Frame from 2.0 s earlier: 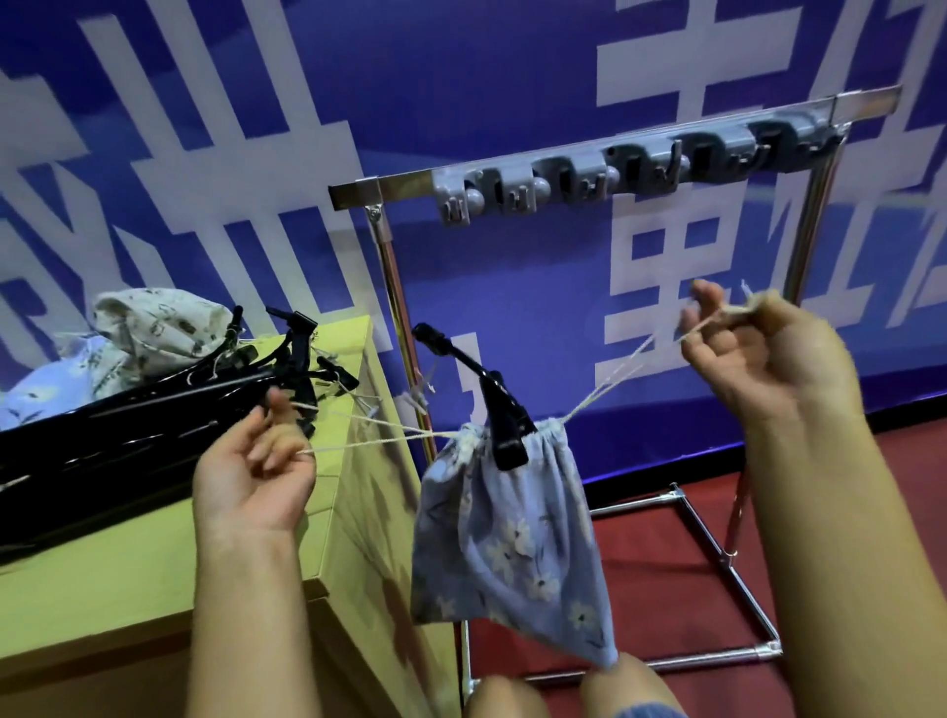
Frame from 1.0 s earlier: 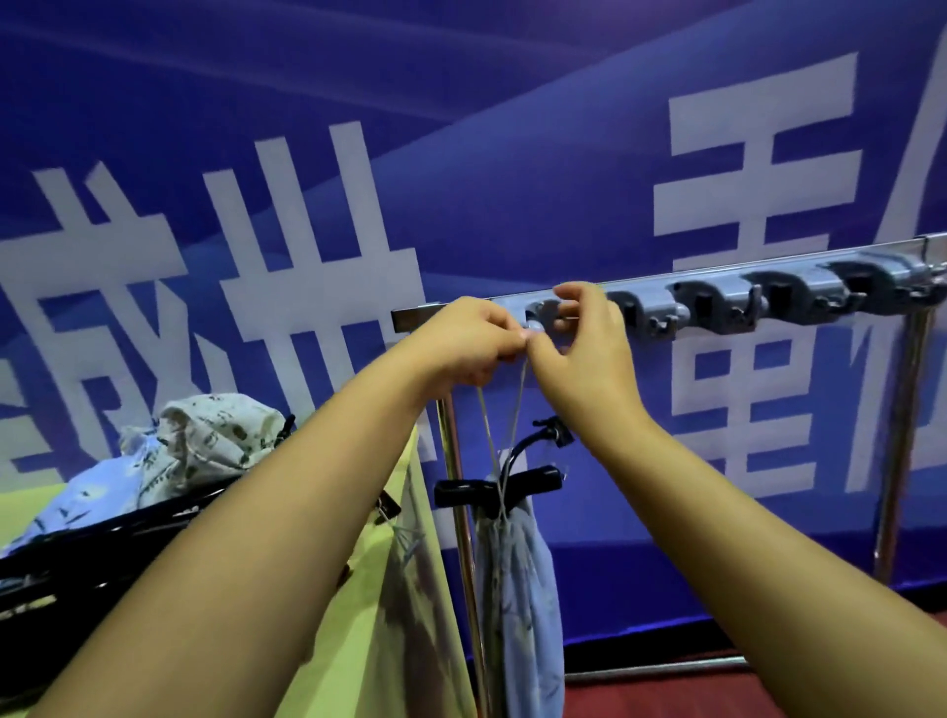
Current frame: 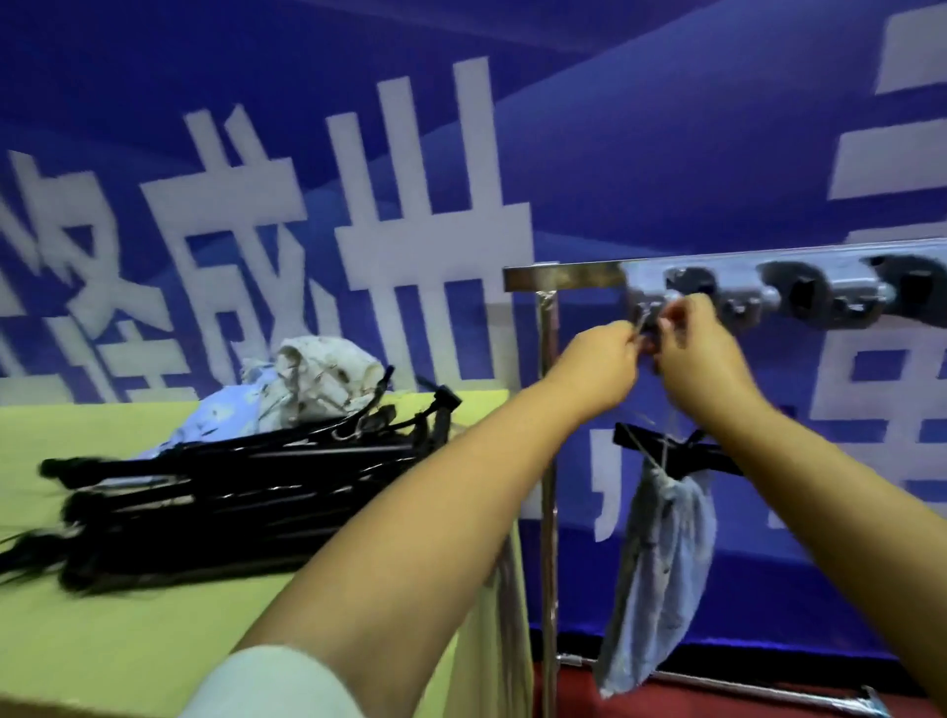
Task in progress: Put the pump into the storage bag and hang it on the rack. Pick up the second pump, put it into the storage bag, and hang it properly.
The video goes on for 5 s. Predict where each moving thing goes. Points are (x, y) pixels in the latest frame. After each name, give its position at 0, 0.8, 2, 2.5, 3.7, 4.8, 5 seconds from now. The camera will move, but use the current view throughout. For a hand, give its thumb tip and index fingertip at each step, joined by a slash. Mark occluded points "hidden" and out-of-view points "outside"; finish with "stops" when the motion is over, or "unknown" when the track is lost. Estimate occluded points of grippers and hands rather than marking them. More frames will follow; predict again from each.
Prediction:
light blue floral drawstring bag: (661, 570) (654, 619) stops
black hand pump: (673, 457) (683, 494) stops
black hand pump: (237, 551) (247, 553) (221, 541) (25, 714) outside outside outside
left hand: (632, 339)/(621, 356) (250, 495)/(254, 469) (251, 568)/(282, 499) (370, 588)/(381, 504) outside/(735, 639) (800, 696)/(715, 588) (724, 660)/(737, 628)
right hand: (660, 322)/(662, 319) (414, 427)/(433, 453) (335, 480)/(335, 496) (408, 413)/(403, 501) (859, 501)/(791, 508) (703, 582)/(667, 496) (683, 580)/(674, 509)

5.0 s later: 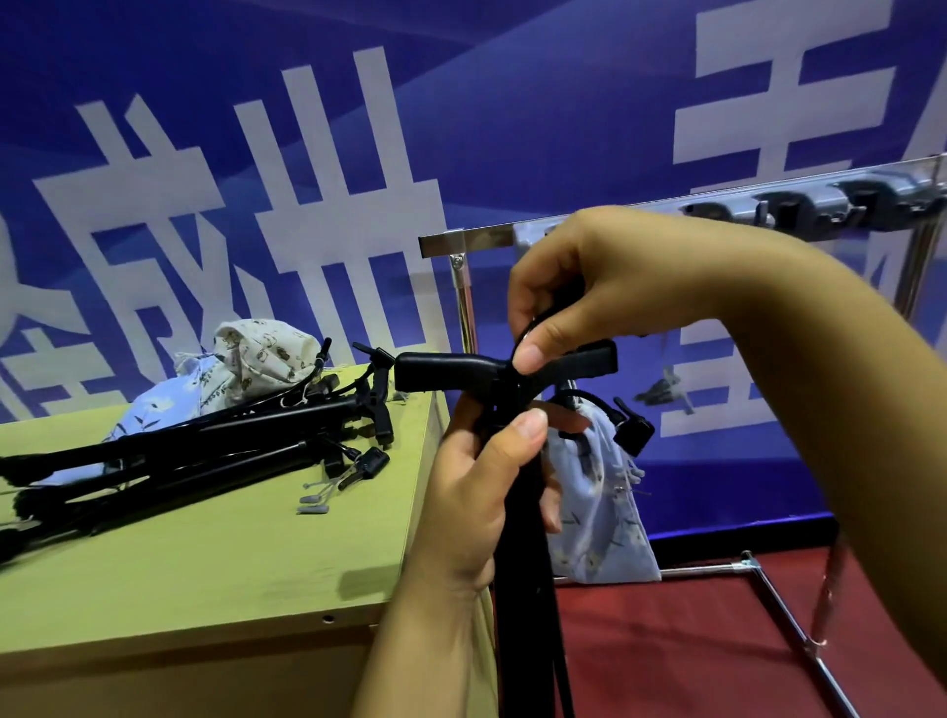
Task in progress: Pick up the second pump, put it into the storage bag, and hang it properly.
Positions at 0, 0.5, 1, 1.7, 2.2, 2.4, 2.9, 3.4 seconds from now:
black hand pump: (522, 570) (519, 547) (550, 528) (577, 531) (601, 538) (616, 525) (579, 511) (587, 519)
left hand: (546, 422)/(572, 429) (519, 372)/(522, 381) (509, 326)/(533, 334) (532, 324)/(555, 330) (517, 344)/(554, 343) (528, 385)/(553, 391) (489, 357)/(507, 360) (544, 419)/(574, 416)
right hand: (505, 364)/(515, 349) (599, 316)/(572, 282) (599, 409)/(584, 364) (564, 392)/(550, 385) (550, 395)/(566, 400) (578, 376)/(586, 385) (532, 431)/(573, 358) (553, 407)/(542, 399)

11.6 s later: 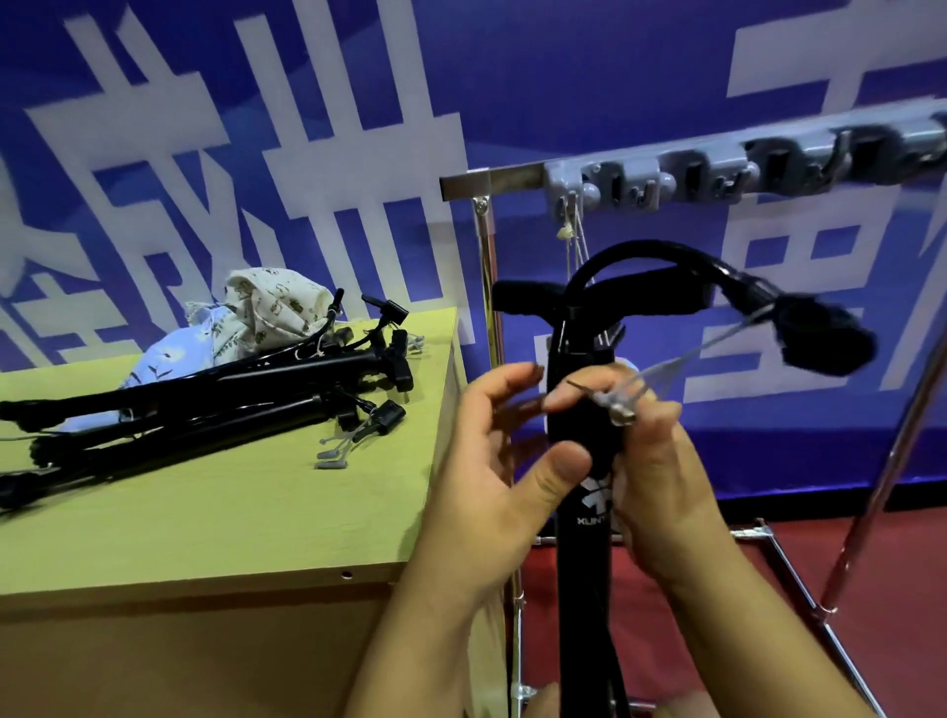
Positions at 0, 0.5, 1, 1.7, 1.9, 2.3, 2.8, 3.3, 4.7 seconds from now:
black hand pump: (583, 511) (550, 426) (465, 325) (430, 314) (425, 309) (432, 303) (431, 306) (449, 308) (753, 260)
cream cat-print drawstring bag: (278, 306) (278, 306) (278, 306) (277, 298) (261, 298) (276, 297) (211, 263) (168, 150) (587, 494)
left hand: (598, 453)/(550, 372) (588, 389)/(549, 327) (429, 205)/(449, 222) (237, 303)/(227, 297) (216, 299)/(215, 296) (247, 303)/(253, 262) (126, 222)/(124, 225) (59, 114)/(56, 84) (483, 381)/(500, 366)

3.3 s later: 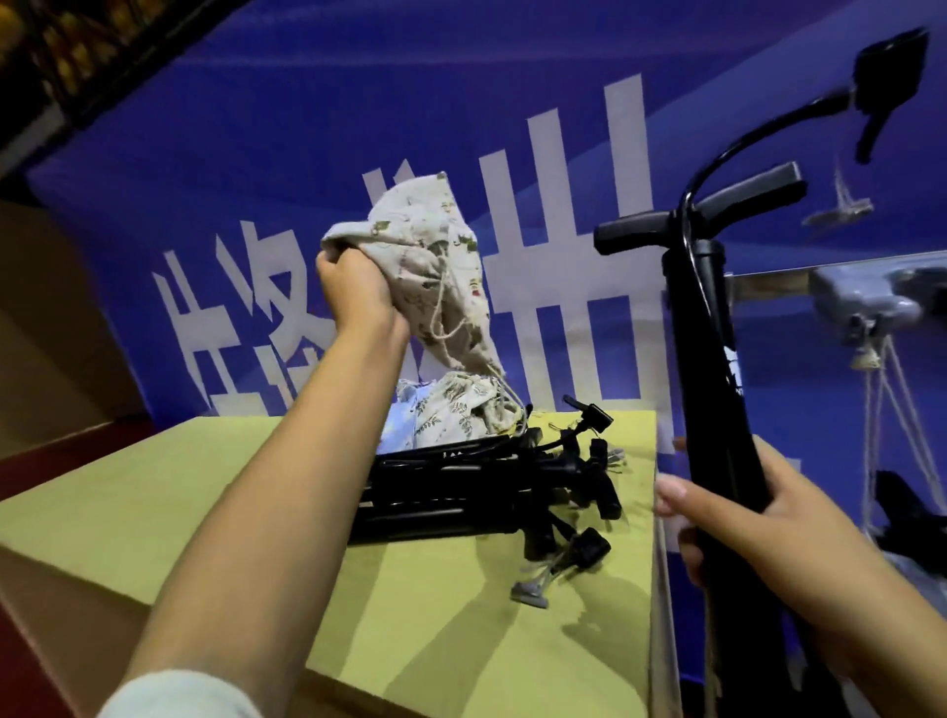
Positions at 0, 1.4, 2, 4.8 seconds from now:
black hand pump: (728, 474) outside outside outside
cream cat-print drawstring bag: (426, 274) outside outside outside
left hand: (360, 253)/(361, 230) (768, 575)/(793, 556) (856, 604)/(891, 629) outside
right hand: (652, 488)/(654, 452) outside outside outside

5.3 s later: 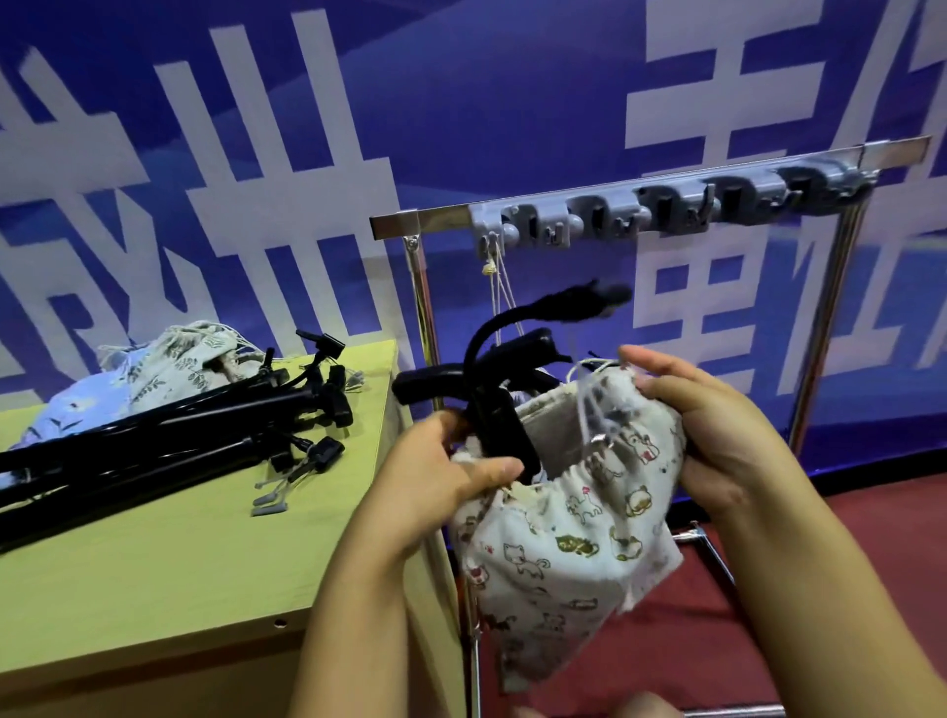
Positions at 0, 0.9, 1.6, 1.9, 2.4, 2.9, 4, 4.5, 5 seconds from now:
black hand pump: (503, 437) (551, 451) (576, 451) (523, 426) (522, 426) (527, 448) (518, 400) (512, 385) (594, 411)
cream cat-print drawstring bag: (570, 526) (567, 582) (543, 523) (555, 515) (523, 565) (492, 552) (499, 536) (506, 528) (616, 540)
left hand: (528, 461)/(501, 424) (523, 462)/(529, 451) (411, 390)/(436, 404) (338, 401)/(361, 405) (315, 391)/(305, 405) (282, 392)/(267, 396) (270, 385)/(266, 364) (259, 416)/(244, 403) (502, 200)/(510, 208)
right hand: (625, 382)/(607, 351) (570, 378)/(561, 398) (641, 342)/(647, 354) (679, 332)/(695, 342) (687, 352)/(687, 354) (746, 349)/(750, 324) (775, 294)/(796, 297) (770, 344)/(804, 341) (735, 111)/(669, 155)

